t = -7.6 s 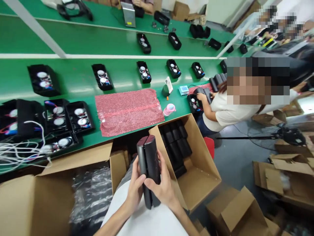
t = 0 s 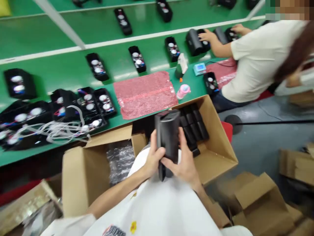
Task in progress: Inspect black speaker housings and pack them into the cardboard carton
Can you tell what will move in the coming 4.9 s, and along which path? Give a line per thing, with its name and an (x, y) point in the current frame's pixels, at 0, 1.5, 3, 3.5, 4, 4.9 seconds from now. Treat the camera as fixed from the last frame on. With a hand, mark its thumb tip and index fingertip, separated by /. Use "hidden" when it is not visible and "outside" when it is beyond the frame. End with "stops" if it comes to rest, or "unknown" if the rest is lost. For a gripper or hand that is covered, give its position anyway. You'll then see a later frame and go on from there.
black speaker housing pair: (168, 144) (199, 153) hidden hidden hidden hidden
black speaker housing shell: hidden hidden (123, 191) (126, 196) (123, 205) (111, 235)
clear plastic wrap: (120, 163) (120, 163) (120, 163) (120, 163) (120, 163) (118, 175)
left hand: (160, 147)/(160, 128) (176, 138)/(172, 139) (123, 180)/(122, 183) (122, 192)/(122, 196) unknown
right hand: (162, 158)/(181, 129) (198, 148)/(200, 149) unknown

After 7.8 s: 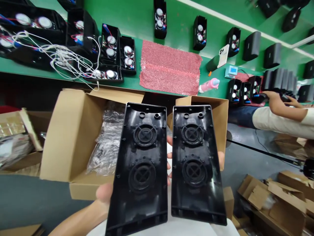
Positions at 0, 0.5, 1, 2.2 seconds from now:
black speaker housing shell: hidden (161, 150) (170, 129) (184, 149)
black speaker housing shell: hidden hidden (194, 135) (185, 152)

